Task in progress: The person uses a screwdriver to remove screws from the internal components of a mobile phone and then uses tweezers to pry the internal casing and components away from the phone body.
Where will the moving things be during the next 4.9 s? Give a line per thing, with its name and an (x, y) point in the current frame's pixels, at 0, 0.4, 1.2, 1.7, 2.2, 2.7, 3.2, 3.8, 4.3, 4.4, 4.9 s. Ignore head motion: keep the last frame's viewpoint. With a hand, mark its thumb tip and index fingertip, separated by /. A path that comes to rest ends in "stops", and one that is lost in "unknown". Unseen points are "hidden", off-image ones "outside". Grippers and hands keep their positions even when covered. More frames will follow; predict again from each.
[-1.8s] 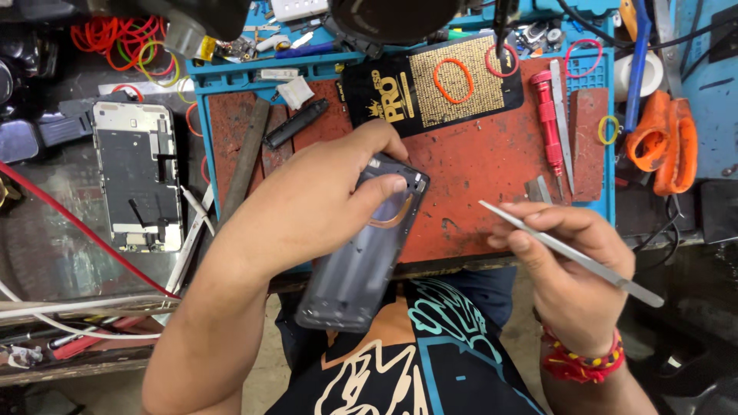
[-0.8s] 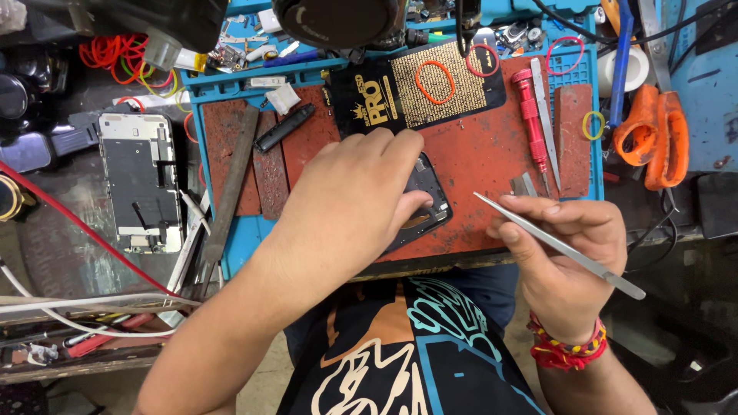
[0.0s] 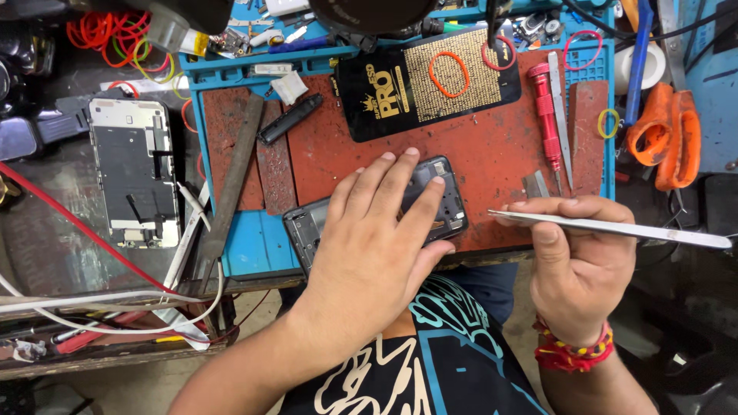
steel tweezers: (609, 227) (558, 283) (575, 270) (590, 242) (569, 217) (567, 209) (528, 251) (491, 255) (486, 248) (486, 249) (538, 238)
left hand: (447, 251)/(437, 182) (449, 249)/(435, 180) (452, 247)/(434, 176) (395, 285)/(366, 210) (357, 289)/(312, 216) (358, 276)/(310, 209) (362, 273)/(307, 205) (363, 272)/(306, 202) stops
right hand: (540, 227)/(566, 216) (502, 243)/(537, 240) (503, 231)/(533, 221) (507, 234)/(528, 221) (494, 227)/(511, 209) (494, 226)/(510, 206) (458, 247)/(467, 236) (428, 258)/(432, 243) (418, 258)/(425, 245) (419, 257)/(427, 245) (461, 243)/(468, 232)

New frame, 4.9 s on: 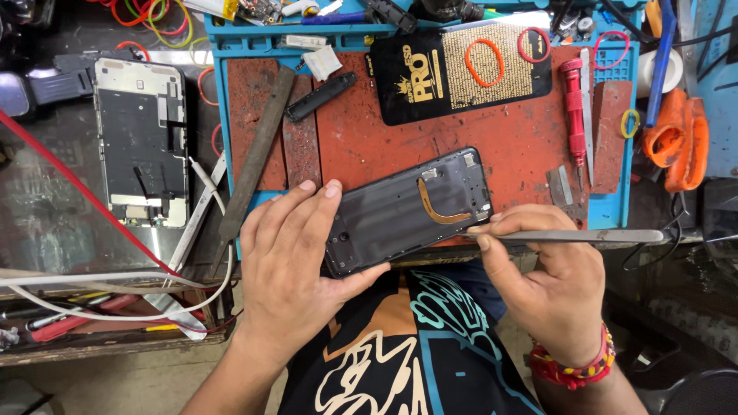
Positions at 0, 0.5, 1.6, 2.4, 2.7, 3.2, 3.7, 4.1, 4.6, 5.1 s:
steel tweezers: (564, 236) (544, 242) (488, 264) (521, 253) (528, 252) (583, 275) (564, 287) (634, 234) (675, 201) (638, 125)
left hand: (381, 262)/(332, 186) (380, 263)/(330, 187) (380, 264)/(330, 185) (381, 264)/(330, 184) (381, 265)/(330, 184) (379, 266)/(343, 194) (378, 268)/(346, 191) (373, 302)/(320, 252) (284, 328)/(280, 323) (282, 349)/(280, 337)
right hand: (484, 238)/(493, 227) (465, 246)/(471, 235) (423, 260)/(434, 248) (449, 253)/(458, 241) (455, 252)/(466, 240) (508, 231)/(527, 232) (507, 230)/(527, 233) (574, 224)/(606, 208) (634, 202)/(669, 162) (617, 172)/(646, 148)

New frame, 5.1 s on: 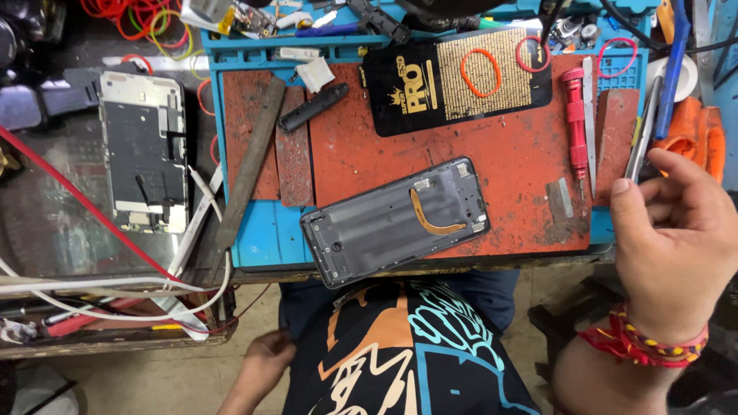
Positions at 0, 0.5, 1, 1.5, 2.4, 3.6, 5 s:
flat metal pry blade: (589, 124) (589, 124) (582, 122) (588, 122) (698, 124) (501, 301) (494, 290)
left hand: (292, 349)/(291, 337) (283, 329)/(286, 326) (288, 336)/(289, 331) (283, 319)/(283, 319) (415, 354)/(425, 333) (450, 272)/(475, 219) (438, 276)/(465, 213)
right hand: (624, 181)/(657, 156) (605, 174)/(625, 166) (591, 166)/(611, 152) (590, 172)/(606, 157) (652, 189)/(666, 164) (480, 250)/(497, 277) (472, 233)/(491, 260)

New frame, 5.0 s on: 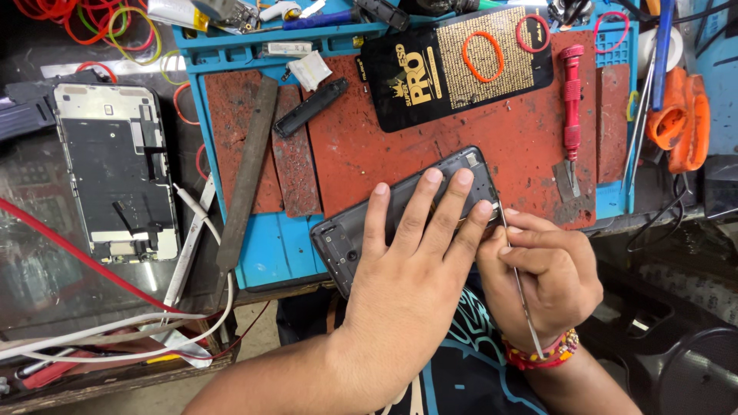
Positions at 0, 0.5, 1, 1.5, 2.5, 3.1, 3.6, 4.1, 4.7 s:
flat metal pry blade: (520, 282) (521, 283) (529, 290) (535, 297) (531, 288) (533, 283) (545, 283) (544, 283) (551, 276)
left hand: (456, 272)/(481, 205) (456, 271)/(479, 203) (451, 272)/(478, 205) (453, 271)/(480, 204) (458, 264)/(482, 202) (455, 268)/(483, 205) (456, 267)/(484, 201) (462, 266)/(482, 205) (477, 272)/(473, 189)
right hand: (487, 224)/(510, 250) (489, 222)/(511, 249) (494, 226)/(514, 252) (505, 239)/(525, 264) (498, 233)/(520, 257) (502, 230)/(524, 254) (509, 233)/(534, 253) (503, 242)/(533, 260) (515, 245)/(553, 255)

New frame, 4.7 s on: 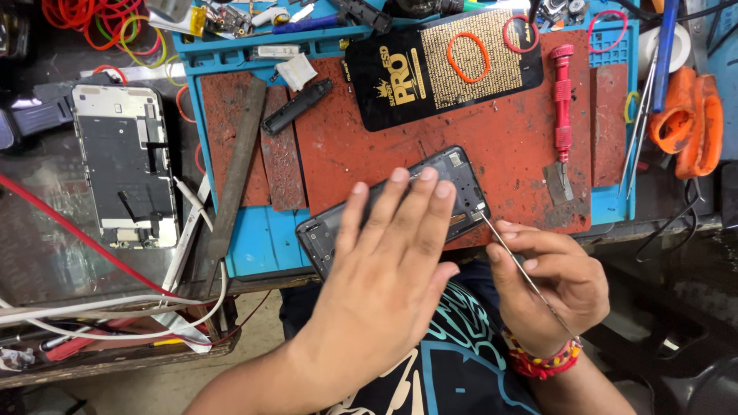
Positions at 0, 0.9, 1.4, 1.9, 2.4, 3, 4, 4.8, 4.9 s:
flat metal pry blade: (530, 280) (503, 289) (506, 284) (529, 274) (517, 266) (519, 206) (561, 219) (685, 52) (685, 52)
left hand: (449, 272)/(439, 189) (416, 268)/(417, 220) (415, 269)/(414, 220) (409, 270)/(382, 200) (405, 274)/(388, 211) (401, 272)/(392, 219) (404, 272)/(393, 218) (398, 279)/(376, 215) (393, 286)/(369, 220)
right hand: (496, 248)/(533, 259) (467, 250)/(496, 267) (470, 247)/(502, 262) (500, 233)/(524, 241) (492, 227)/(506, 226) (467, 201)/(507, 197) (507, 214)/(540, 197) (661, 127)/(677, 118) (640, 132)/(658, 125)

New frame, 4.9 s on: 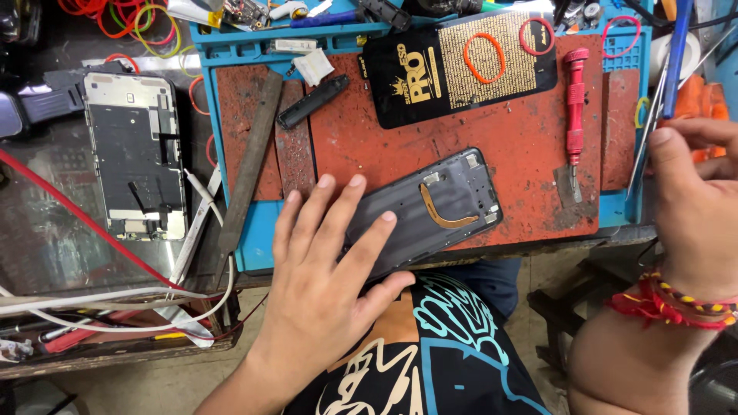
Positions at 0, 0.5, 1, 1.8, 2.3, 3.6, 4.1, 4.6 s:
dark phone frame with copper strip: (414, 213) (407, 222) (418, 235) (460, 259) (461, 289) (446, 307) (446, 303) (451, 291)
steel tweezers: (648, 130) (662, 123) (596, 288) (582, 245) (572, 265) (659, 305) (537, 348) (508, 354)
left hand: (408, 283)/(387, 216) (389, 286)/(370, 220) (419, 305)/(372, 233) (440, 390)/(397, 264) (404, 244)/(399, 172) (411, 265)/(417, 182) (421, 258)/(415, 185) (426, 255)/(416, 187)
right hand: (658, 135)/(675, 129) (665, 158)/(683, 137) (560, 292)/(552, 296) (506, 267)/(536, 270) (499, 291)/(534, 290) (698, 283)/(606, 279) (492, 337)/(532, 337) (477, 344)/(510, 359)

